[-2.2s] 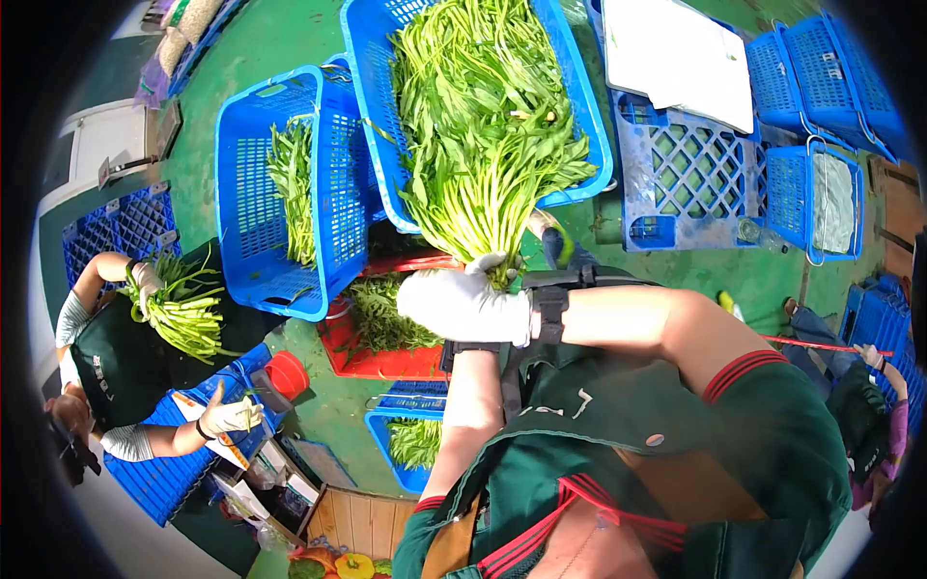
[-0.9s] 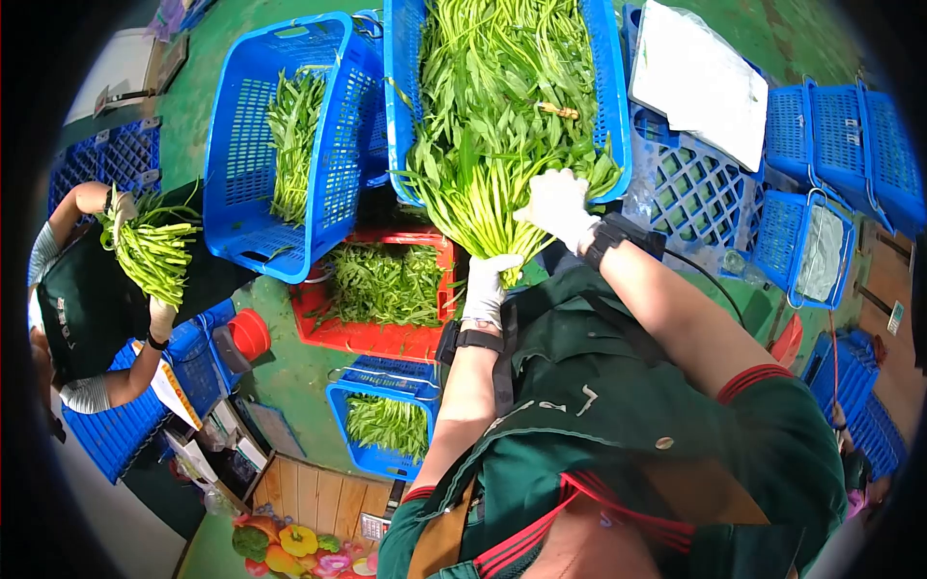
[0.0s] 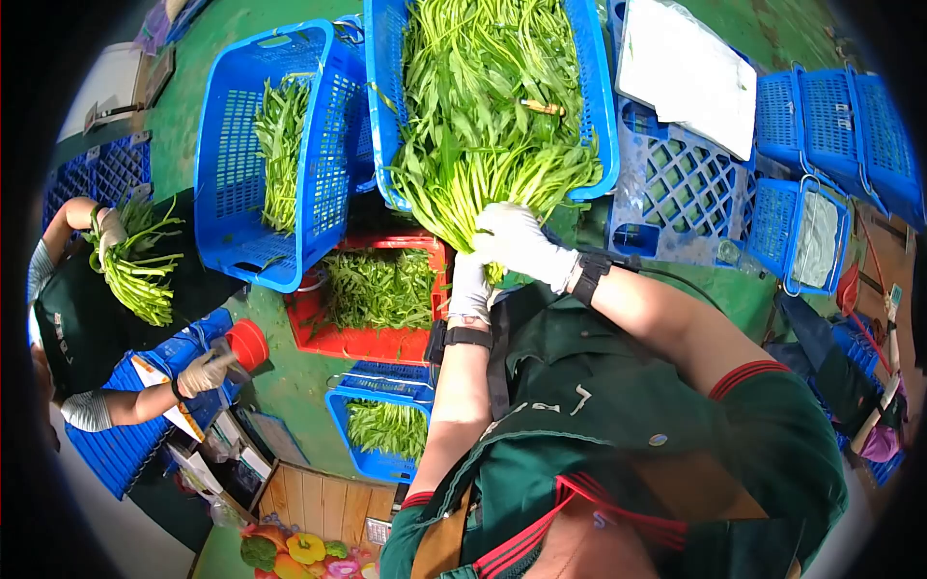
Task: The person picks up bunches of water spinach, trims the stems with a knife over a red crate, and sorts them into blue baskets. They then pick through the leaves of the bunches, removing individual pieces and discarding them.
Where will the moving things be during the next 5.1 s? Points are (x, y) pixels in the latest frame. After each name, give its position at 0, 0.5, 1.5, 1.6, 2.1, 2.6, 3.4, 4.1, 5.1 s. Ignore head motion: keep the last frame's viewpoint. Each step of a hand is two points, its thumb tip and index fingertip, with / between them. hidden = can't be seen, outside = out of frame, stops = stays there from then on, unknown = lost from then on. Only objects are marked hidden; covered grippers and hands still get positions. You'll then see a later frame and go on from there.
left hand: (486, 244)/(492, 230) (502, 250)/(499, 233) (504, 256)/(506, 237) (510, 262)/(508, 239) (501, 258)/(499, 244) (501, 255)/(494, 230) (507, 255)/(493, 227) (513, 261)/(498, 232) (524, 258)/(506, 230)
right hand: (477, 247)/(484, 238) (490, 192)/(503, 184) (449, 222)/(444, 160) (477, 207)/(480, 146) (502, 207)/(490, 165) (509, 200)/(503, 164) (472, 223)/(447, 175) (516, 136)/(520, 97) (487, 165)/(483, 151)

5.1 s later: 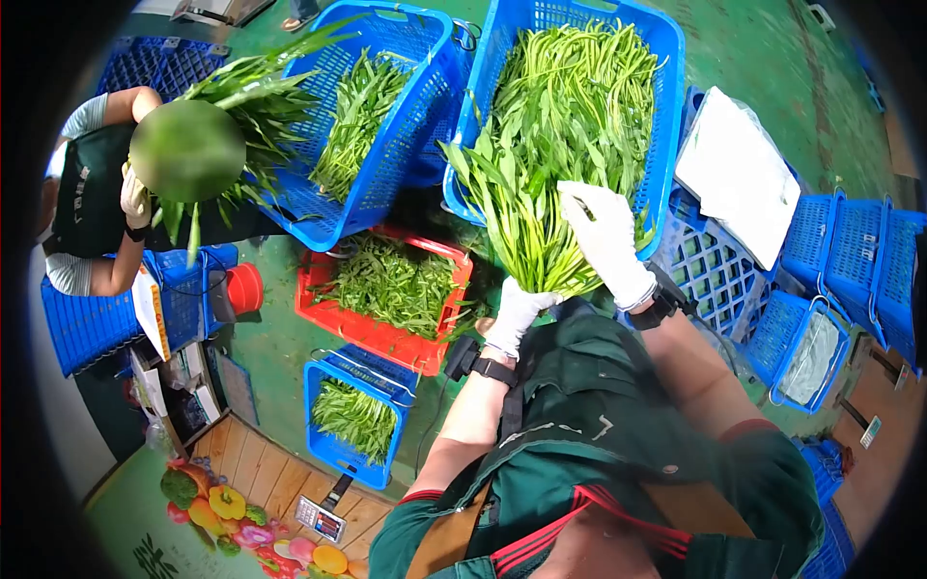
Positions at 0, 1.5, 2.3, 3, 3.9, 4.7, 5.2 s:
bunch of water spinach: (533, 229) (536, 235) (527, 241) (549, 237) (554, 189) (546, 194) (549, 195)
left hand: (561, 297)/(552, 267) (568, 302)/(575, 284) (554, 315)/(560, 302) (562, 296)/(573, 281) (536, 246)/(533, 238) (544, 252)/(538, 251) (539, 256)/(537, 248)
right hand: (567, 204)/(567, 192) (568, 255)/(551, 254) (554, 248)/(533, 241) (571, 248)/(544, 247) (545, 265)/(532, 270) (560, 244)/(572, 249) (559, 244)/(566, 256)

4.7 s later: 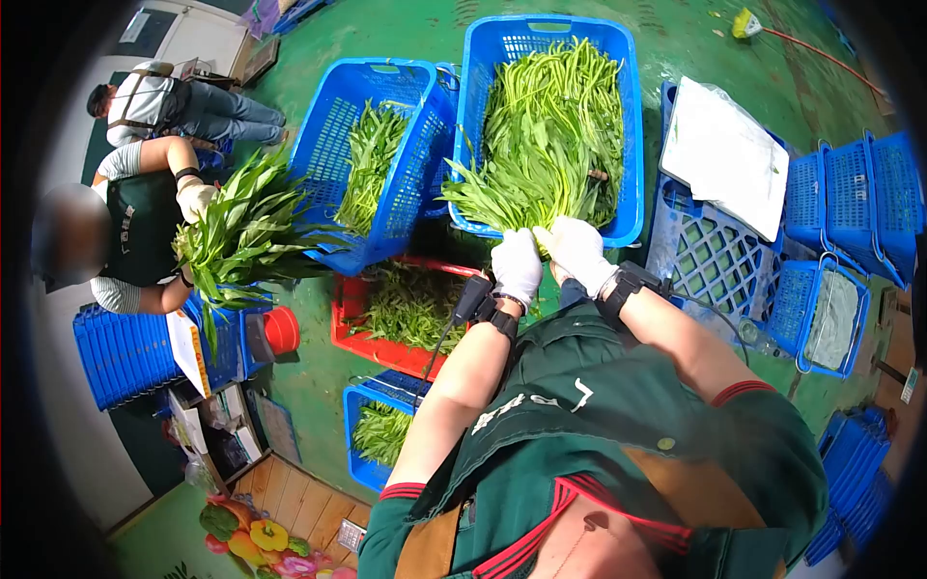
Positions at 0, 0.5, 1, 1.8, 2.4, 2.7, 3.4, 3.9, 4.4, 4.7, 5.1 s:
bunch of water spinach: (524, 195) (528, 196) (528, 194) (520, 193) (528, 199) (528, 195) (545, 201) (528, 207) (527, 204) stops
left hand: (530, 243)/(527, 243) (528, 247)/(525, 242) (529, 245)/(526, 242) (527, 245)/(523, 242) (524, 250)/(519, 240) (524, 251)/(520, 240) (528, 257)/(525, 255) (525, 262)/(520, 257) stops
right hand: (540, 232)/(553, 236) (540, 233)/(550, 243) (539, 230)/(549, 235) (542, 235)/(545, 234) (566, 235)/(561, 244) (559, 214)/(565, 227) (480, 269)/(479, 252) (544, 224)/(557, 226) (546, 225)/(557, 226) (562, 219)/(571, 225) (491, 235)/(493, 235)

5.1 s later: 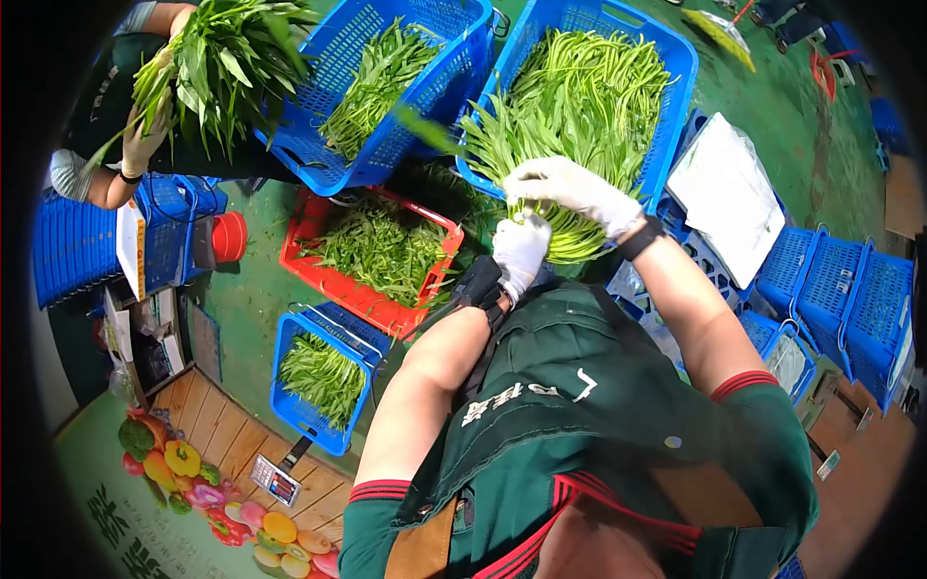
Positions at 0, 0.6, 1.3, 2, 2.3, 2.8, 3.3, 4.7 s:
right hand: (523, 197)/(522, 198) (572, 204)/(578, 203) (564, 197)/(569, 199) (526, 207)/(544, 207) (558, 202)/(567, 197) (514, 190)/(527, 184) (543, 205)/(553, 188) (549, 172)/(552, 176)

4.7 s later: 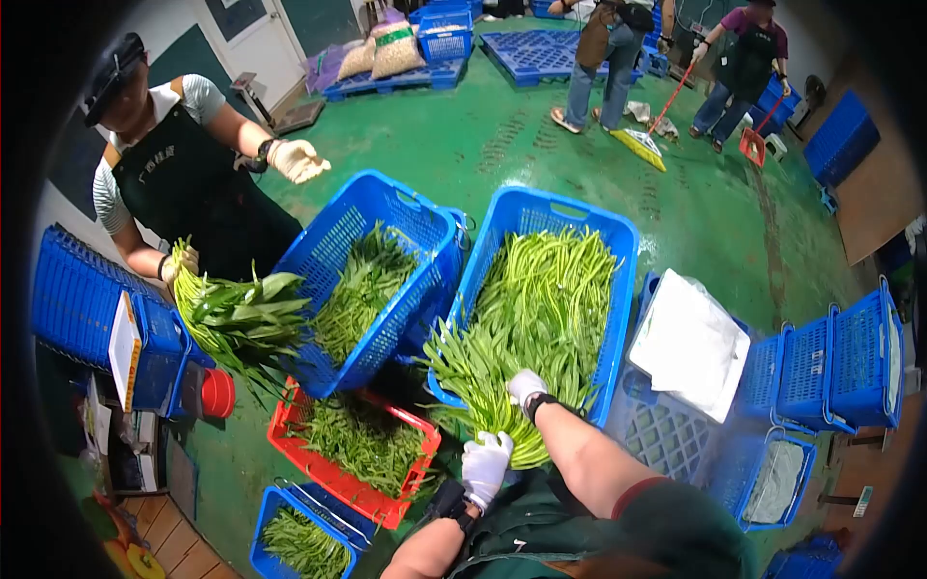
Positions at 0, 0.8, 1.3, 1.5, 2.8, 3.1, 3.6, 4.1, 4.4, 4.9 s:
right hand: (511, 385)/(514, 387) (521, 390)/(519, 392) (528, 406)/(524, 402) (531, 413)/(527, 409) (489, 417)/(493, 408) (512, 428)/(517, 421) (515, 427)/(518, 422) (508, 408)/(511, 406) (495, 423)/(512, 415) (509, 420)/(519, 420)

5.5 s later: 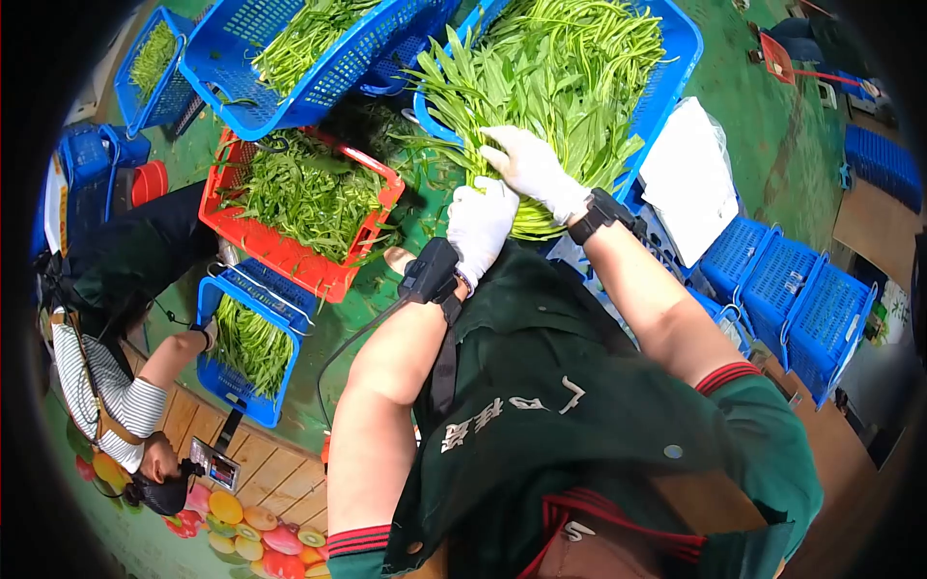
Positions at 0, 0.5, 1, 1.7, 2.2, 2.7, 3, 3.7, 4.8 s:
right hand: (478, 163)/(477, 149) (487, 163)/(478, 141) (514, 148)/(519, 148) (530, 157)/(516, 136) (506, 145)/(515, 151) (551, 146)/(558, 143) (472, 157)/(479, 138) (521, 178)/(529, 159) (534, 163)/(539, 158)

